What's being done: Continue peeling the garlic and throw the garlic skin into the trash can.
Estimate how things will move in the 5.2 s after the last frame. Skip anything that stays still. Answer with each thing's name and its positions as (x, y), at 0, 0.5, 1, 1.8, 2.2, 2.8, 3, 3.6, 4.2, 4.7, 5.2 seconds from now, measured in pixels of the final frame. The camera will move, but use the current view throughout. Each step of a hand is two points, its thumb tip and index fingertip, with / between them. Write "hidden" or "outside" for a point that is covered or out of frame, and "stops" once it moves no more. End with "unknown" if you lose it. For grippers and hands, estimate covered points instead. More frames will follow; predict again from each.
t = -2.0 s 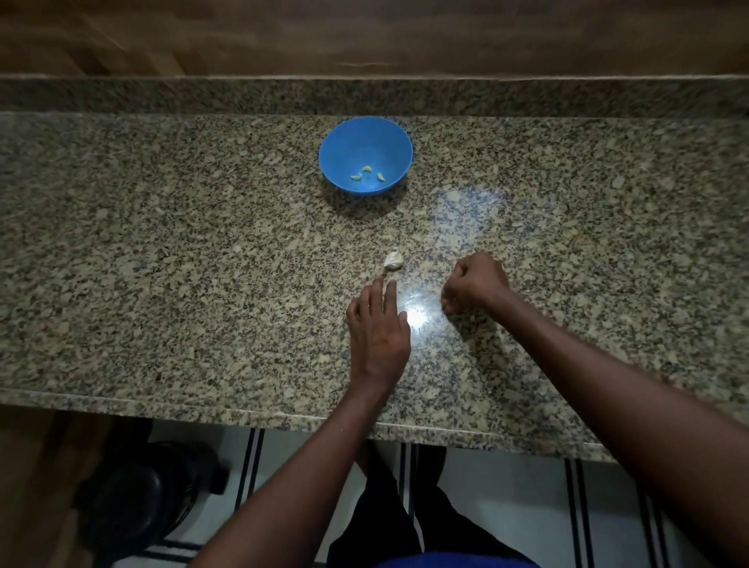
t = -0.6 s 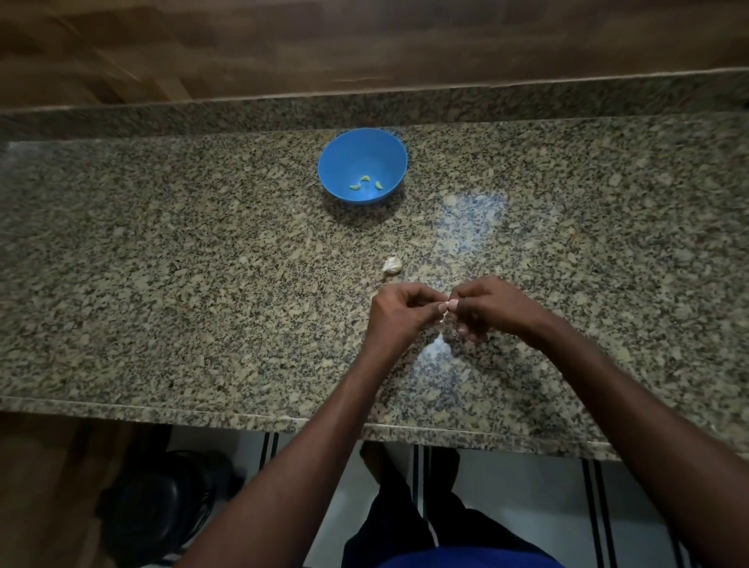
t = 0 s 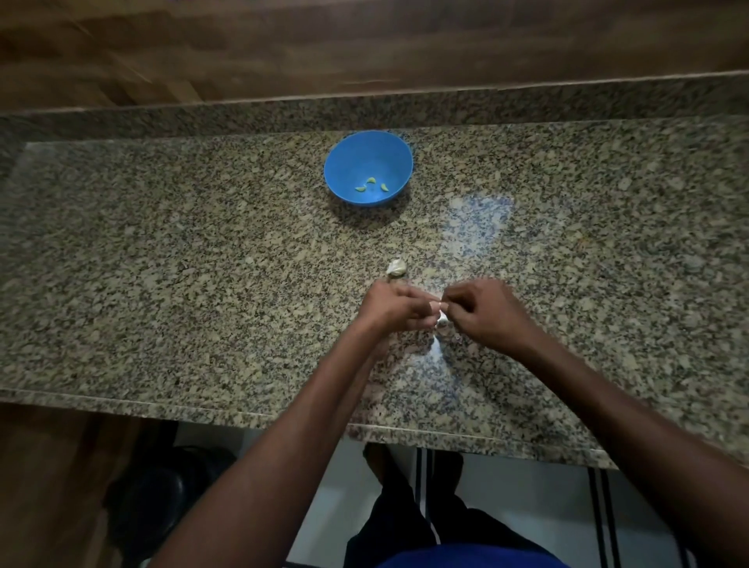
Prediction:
small garlic clove: (441, 305) (451, 301) (448, 299) (455, 295) (456, 293) (450, 298) (452, 294) (444, 286) (454, 294) (455, 287) (463, 291)
left hand: (431, 310)/(431, 307) (444, 302)/(445, 298) (439, 304)/(442, 299) (436, 294)/(441, 285) (451, 292)/(452, 291) (442, 303)/(445, 305) (445, 296)/(442, 297) (440, 292)/(440, 289) (442, 291)/(443, 293) (448, 291)/(450, 284) (457, 291)/(458, 286)
right hand: (446, 303)/(451, 322) (458, 305)/(464, 307) (459, 303)/(455, 317) (465, 300)/(460, 312) (465, 298)/(462, 308) (459, 300)/(457, 307) (462, 294)/(462, 307) (458, 307)/(469, 313) (461, 289)/(461, 289) (461, 287)/(463, 288) (466, 295)/(469, 302)

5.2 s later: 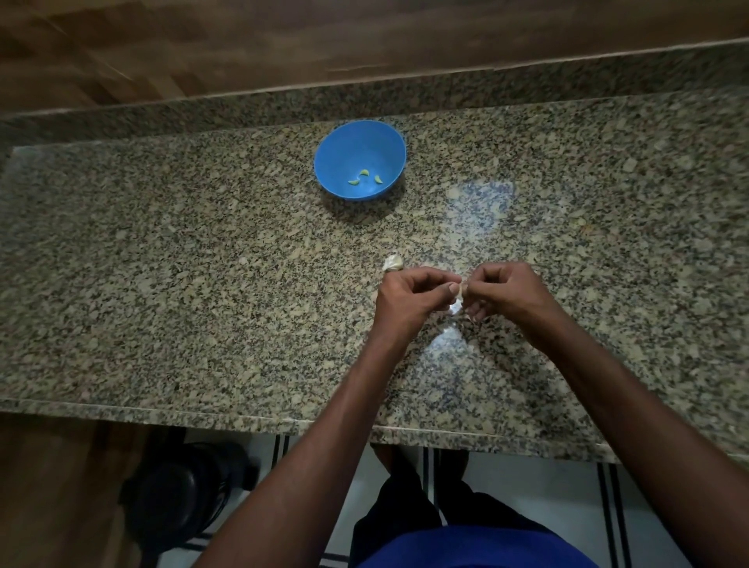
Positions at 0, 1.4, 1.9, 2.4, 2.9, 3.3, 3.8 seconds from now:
small garlic clove: (461, 286) (450, 283) (450, 256) (430, 254) stops
bits of garlic skin: hidden hidden (442, 314) (469, 320) (461, 323) (383, 334) (56, 492)
left hand: (454, 288)/(455, 283) (443, 285)/(442, 280) (432, 299)/(436, 294) (447, 319)/(452, 322) (443, 326)/(449, 322) (362, 344)/(362, 334) (47, 509)/(32, 502)
right hand: (464, 291)/(468, 298) (461, 285)/(454, 289) (454, 259)/(454, 257) (474, 325)/(480, 308) (484, 317)/(476, 322) (406, 330)/(405, 325) (76, 487)/(70, 493)

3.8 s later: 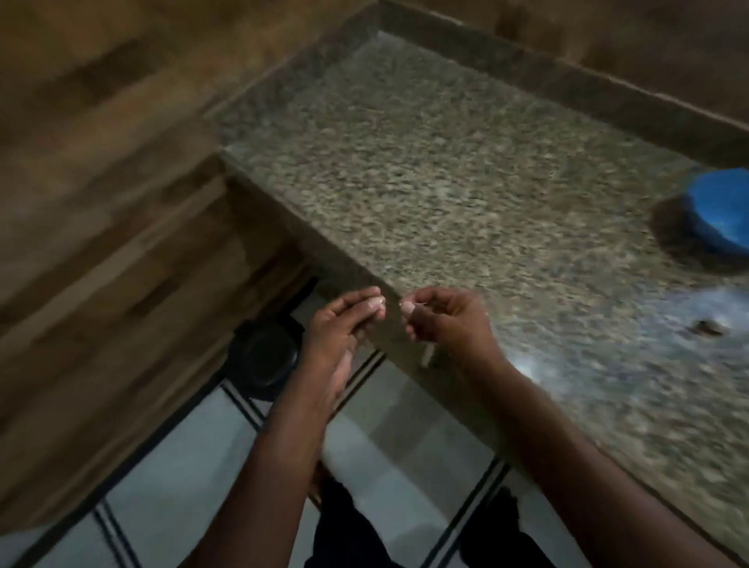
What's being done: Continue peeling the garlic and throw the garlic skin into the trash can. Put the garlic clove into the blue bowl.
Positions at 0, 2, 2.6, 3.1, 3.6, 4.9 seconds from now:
white garlic bulb: (709, 326) (709, 326) (709, 326) (709, 326) (709, 326) (731, 330)
bits of garlic skin: (393, 302) (264, 343) hidden hidden hidden hidden
left hand: (378, 309)/(379, 296) (253, 350)/(260, 350) (300, 260)/(309, 252) (700, 367)/(725, 369) (719, 360)/(703, 314) (741, 334)/(745, 321)
right hand: (406, 310)/(405, 311) (278, 339)/(276, 341) (324, 262)/(325, 272) outside outside outside

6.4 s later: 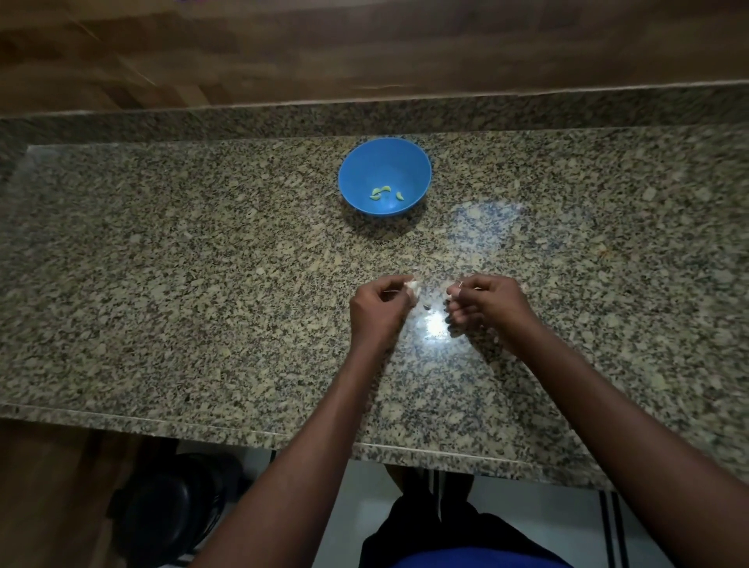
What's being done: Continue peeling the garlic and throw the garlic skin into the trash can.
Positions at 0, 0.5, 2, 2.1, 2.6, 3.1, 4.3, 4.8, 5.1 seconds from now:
small garlic clove: (458, 286) (459, 305) (459, 335) (457, 336) (458, 336) hidden (481, 339) (474, 323) (469, 316)
left hand: (411, 291)/(407, 277) (410, 329)/(410, 313) (446, 349)/(434, 315) (445, 348)/(434, 314) (445, 349)/(434, 315) (447, 353)/(432, 313) (478, 343)/(471, 339) (467, 323)/(465, 323) (459, 321)/(462, 321)
right hand: (452, 295)/(455, 299) (466, 318)/(468, 319) (463, 337)/(469, 334) (460, 339)/(467, 336) (456, 340)/(463, 339) (443, 333)/(458, 329) (481, 341)/(489, 365) (484, 333)/(480, 345) (479, 321)/(478, 337)

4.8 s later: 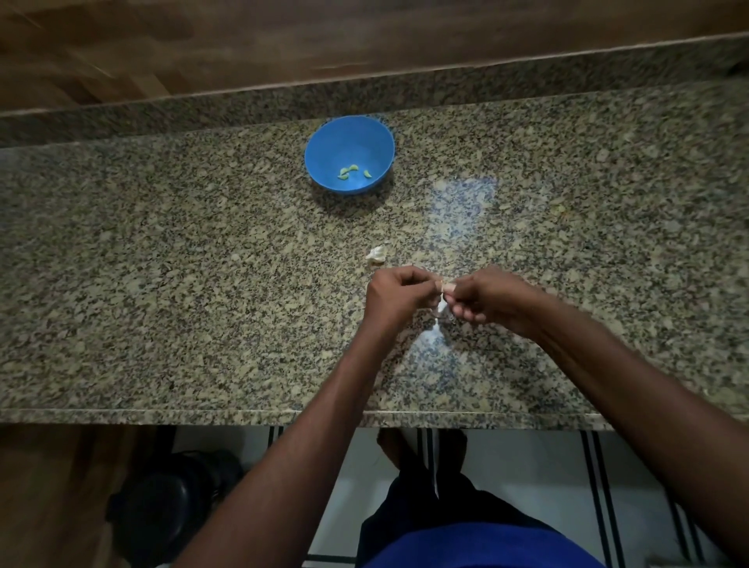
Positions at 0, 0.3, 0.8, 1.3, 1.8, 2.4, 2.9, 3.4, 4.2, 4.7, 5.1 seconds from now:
small garlic clove: (442, 286) (438, 280) (446, 276) (447, 276) (455, 263) (451, 269) (452, 267) (454, 266) (453, 273) stops
left hand: (435, 286)/(434, 287) (428, 285)/(431, 285) (430, 281)/(432, 275) (428, 278)/(437, 268) (446, 266)/(449, 261) (442, 271)/(444, 270) (445, 270)/(445, 266) (452, 268)/(448, 263) (448, 274)/(446, 266) (441, 278)/(436, 275) (442, 272)/(440, 268)
right hand: (453, 296)/(449, 307) (447, 284)/(447, 298) (454, 284)/(446, 295) (455, 282)/(452, 298) (462, 271)/(459, 278) (463, 266)/(470, 288) (465, 289)/(463, 284) (457, 271)/(459, 271) (459, 276)/(456, 280) (457, 270)/(452, 291) (454, 279)/(457, 284)

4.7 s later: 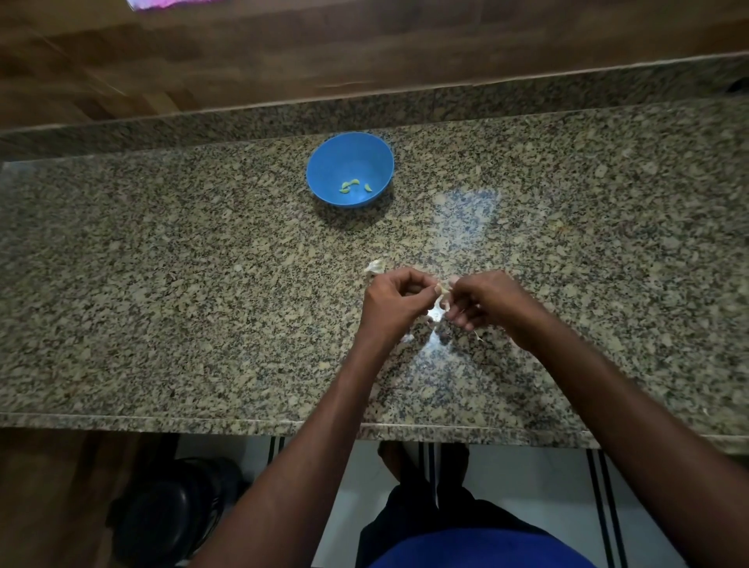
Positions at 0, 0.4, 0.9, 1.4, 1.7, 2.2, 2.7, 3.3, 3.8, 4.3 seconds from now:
small garlic clove: (445, 288) (446, 286) (443, 287) (446, 293) (443, 292) (442, 286) (433, 283) (438, 277) (442, 272) (442, 272)
bits of garlic skin: hidden hidden hidden hidden hidden hidden (455, 288) (475, 291) (485, 302) (485, 312)
left hand: (436, 292)/(432, 290) (437, 287)/(436, 282) (438, 290)/(435, 282) (439, 302)/(435, 295) (440, 297)/(433, 291) (437, 291)/(433, 284) (425, 286)/(424, 280) (420, 287)/(422, 277) (486, 333)/(465, 311) (443, 326)/(456, 334)
right hand: (453, 285)/(447, 305) (450, 294)/(452, 299) (451, 294)/(460, 297) (448, 294)/(446, 302) (444, 299)/(445, 295) (447, 292)/(446, 290) (464, 292)/(458, 295) (482, 294)/(474, 297) (491, 302)/(487, 301) (488, 313)/(487, 304)

